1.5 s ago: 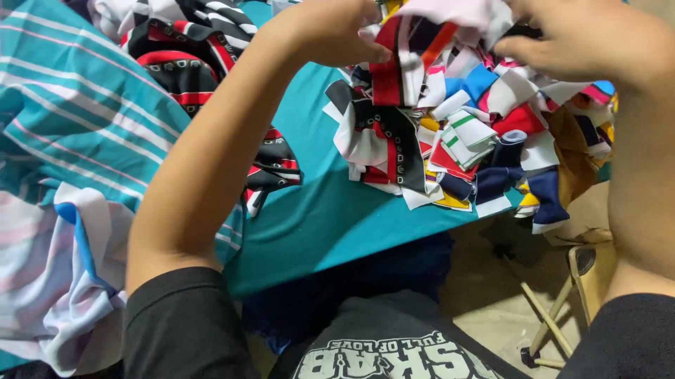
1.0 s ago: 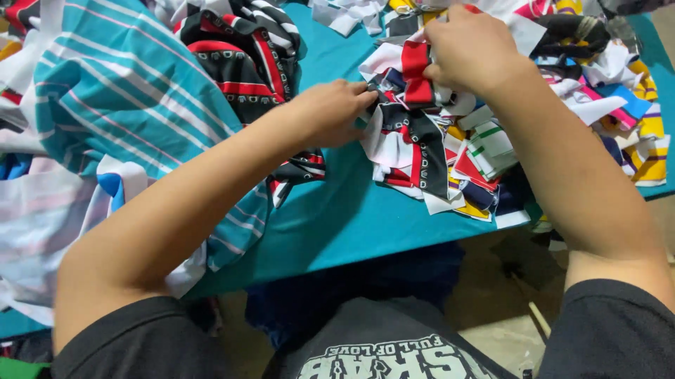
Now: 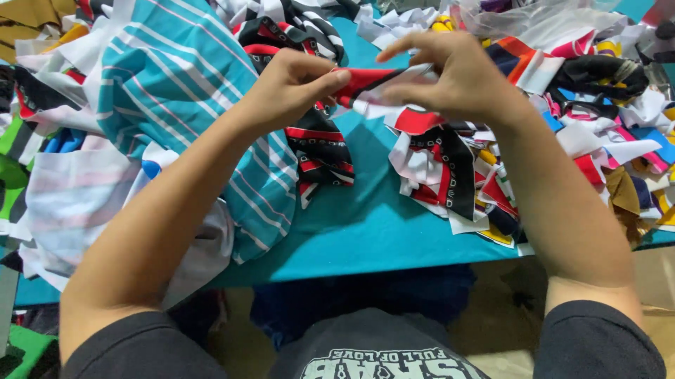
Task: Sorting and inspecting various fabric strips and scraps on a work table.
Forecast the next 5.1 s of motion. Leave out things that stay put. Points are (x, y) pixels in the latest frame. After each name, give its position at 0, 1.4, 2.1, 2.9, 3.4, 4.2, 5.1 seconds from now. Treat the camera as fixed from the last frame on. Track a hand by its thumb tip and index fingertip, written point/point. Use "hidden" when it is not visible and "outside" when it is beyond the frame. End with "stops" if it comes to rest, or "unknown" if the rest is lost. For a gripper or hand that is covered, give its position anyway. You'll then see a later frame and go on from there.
red, black and white fabric strip: (378, 84) (373, 113) (372, 114) (388, 118) (384, 57) (391, 109) (367, 82)
left hand: (347, 82)/(357, 95) (353, 143)/(358, 144) (353, 143)/(359, 147) (379, 124)/(394, 96) (373, 77)/(364, 12) (381, 117)/(394, 85) (354, 59)/(353, 41)
right hand: (385, 102)/(379, 66) (396, 86)/(381, 80) (393, 85)/(380, 79) (391, 95)/(379, 70) (413, 78)/(388, 70) (396, 107)/(385, 100) (379, 125)/(370, 116)

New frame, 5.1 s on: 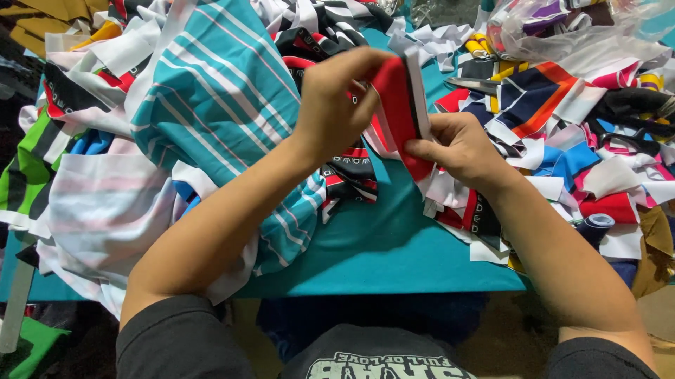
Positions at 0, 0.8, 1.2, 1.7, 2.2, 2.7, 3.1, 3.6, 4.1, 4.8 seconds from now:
red, black and white fabric strip: (403, 103) (411, 149) (402, 169) (384, 141) (400, 150) (395, 135) (410, 103) (401, 126) (400, 143) (401, 142)
left hand: (394, 81)/(395, 63) (358, 129)/(373, 60) (399, 150)/(407, 135) (354, 128)/(356, 124) (383, 154)/(389, 128) (359, 129)/(364, 126) (341, 103)/(360, 94) (351, 98)/(369, 97) (396, 142)/(411, 138) (412, 141)/(407, 118)
right hand: (410, 147)/(399, 136) (417, 131)/(414, 133) (411, 161)/(399, 153) (421, 144)/(414, 136) (415, 147)/(406, 139) (435, 155)/(431, 151) (487, 99)/(480, 94) (473, 84)/(468, 78) (419, 126)/(417, 119) (418, 131)/(408, 138)

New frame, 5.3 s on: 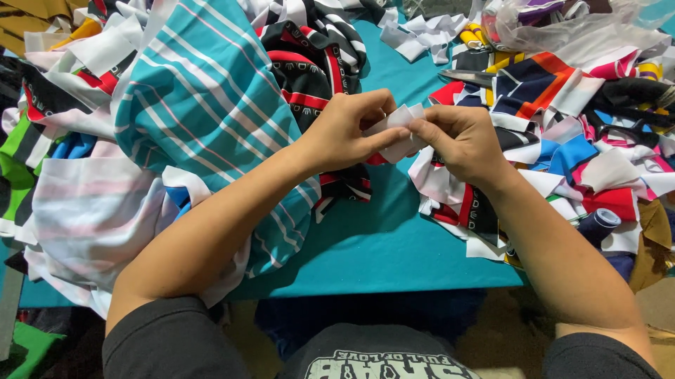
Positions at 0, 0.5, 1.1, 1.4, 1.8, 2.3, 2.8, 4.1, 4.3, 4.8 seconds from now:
red, black and white fabric strip: (394, 137) (395, 137) (396, 138) (396, 133) (396, 137) (431, 108) (443, 104) (410, 36) (402, 36) (400, 43)
left hand: (408, 133)/(392, 120) (407, 131)/(386, 124) (415, 136)/(386, 113) (412, 131)/(387, 114) (413, 133)/(389, 112) (399, 130)/(392, 123) (358, 166)/(356, 157) (301, 18)/(304, 0) (288, 9)/outside (290, 19)/(289, 12)
right hand: (413, 121)/(403, 127) (418, 116)/(401, 128) (402, 125)/(393, 129) (410, 116)/(397, 128) (409, 119)/(398, 128) (505, 61)/(492, 74) (549, 31)/(533, 38) (543, 37)/(538, 42) (526, 45)/(524, 52) (518, 50)/(520, 52)

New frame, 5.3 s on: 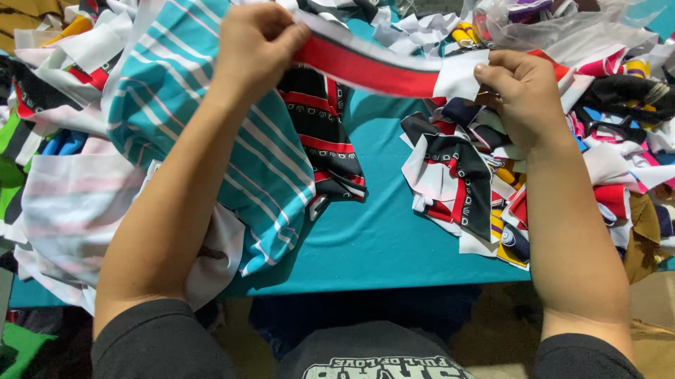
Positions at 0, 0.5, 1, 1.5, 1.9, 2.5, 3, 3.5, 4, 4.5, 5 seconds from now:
red, black and white fabric strip: (384, 72) (412, 120) (406, 110) (410, 89) (405, 125) (366, 145) (364, 142) (362, 142) (378, 141) (377, 146) (377, 133)
left hand: (305, 33)/(302, 33) (365, 102)/(365, 116) (335, 104)/(336, 108) (312, 90)/(319, 96) (345, 125)/(344, 132) (361, 141)/(365, 143) (361, 143)/(365, 147) (364, 142)/(365, 149) (361, 156)/(358, 161) (349, 136)/(353, 132) (344, 128)/(349, 123)
right hand: (477, 70)/(471, 65) (479, 87)/(474, 88) (482, 86)/(477, 86) (508, 61)/(506, 58) (469, 83)/(465, 82) (378, 134)/(374, 130) (365, 138)/(364, 138) (366, 145)/(356, 139) (373, 154)/(363, 123) (384, 150)/(384, 139) (396, 132)/(397, 118)

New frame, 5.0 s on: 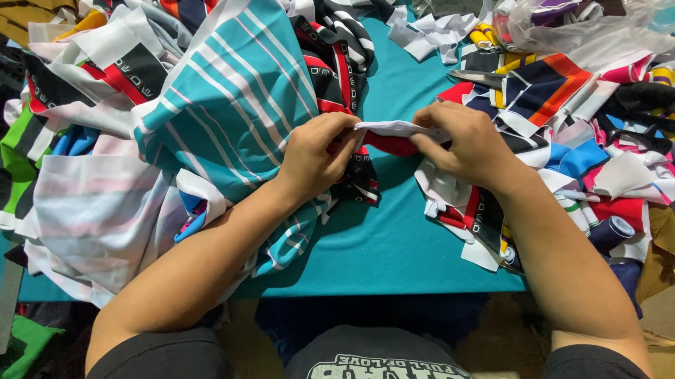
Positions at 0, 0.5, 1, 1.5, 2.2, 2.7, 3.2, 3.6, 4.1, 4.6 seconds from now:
red, black and white fabric strip: (392, 137) (385, 135) (390, 125) (384, 125) (385, 114) (379, 118) (381, 116) (386, 114) (385, 115) (381, 129)
left hand: (359, 132)/(364, 127) (356, 129)/(362, 125) (343, 112)/(349, 113) (338, 108)/(347, 110) stops
right hand: (411, 136)/(412, 122) (414, 144)/(410, 135) (414, 136)/(413, 104) (412, 139)/(414, 129) (422, 124)/(427, 114) (417, 126)/(417, 126) (426, 127)/(421, 125) (438, 116)/(421, 109) (425, 117)/(418, 109) (415, 145)/(420, 147)

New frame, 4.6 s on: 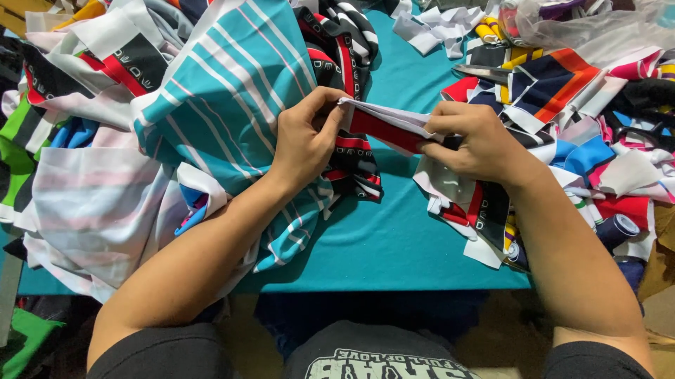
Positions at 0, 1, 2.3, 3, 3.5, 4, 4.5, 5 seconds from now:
red, black and white fabric strip: (386, 124) (397, 121) (397, 114) (402, 114) (407, 113) (396, 118) (410, 119) (397, 156)
left hand: (342, 104)/(354, 101) (343, 107)/(349, 101) (340, 105)/(349, 98) (342, 107)/(351, 100) (349, 110)/(357, 103) (342, 107)/(351, 103) (358, 123)/(366, 116) (384, 144)/(384, 141)
right hand: (420, 141)/(425, 142) (444, 130)/(446, 122) (448, 119)/(445, 107) (448, 117)/(454, 105) (457, 101)/(455, 75) (448, 116)/(448, 108) (455, 102)/(457, 79) (401, 144)/(408, 113)

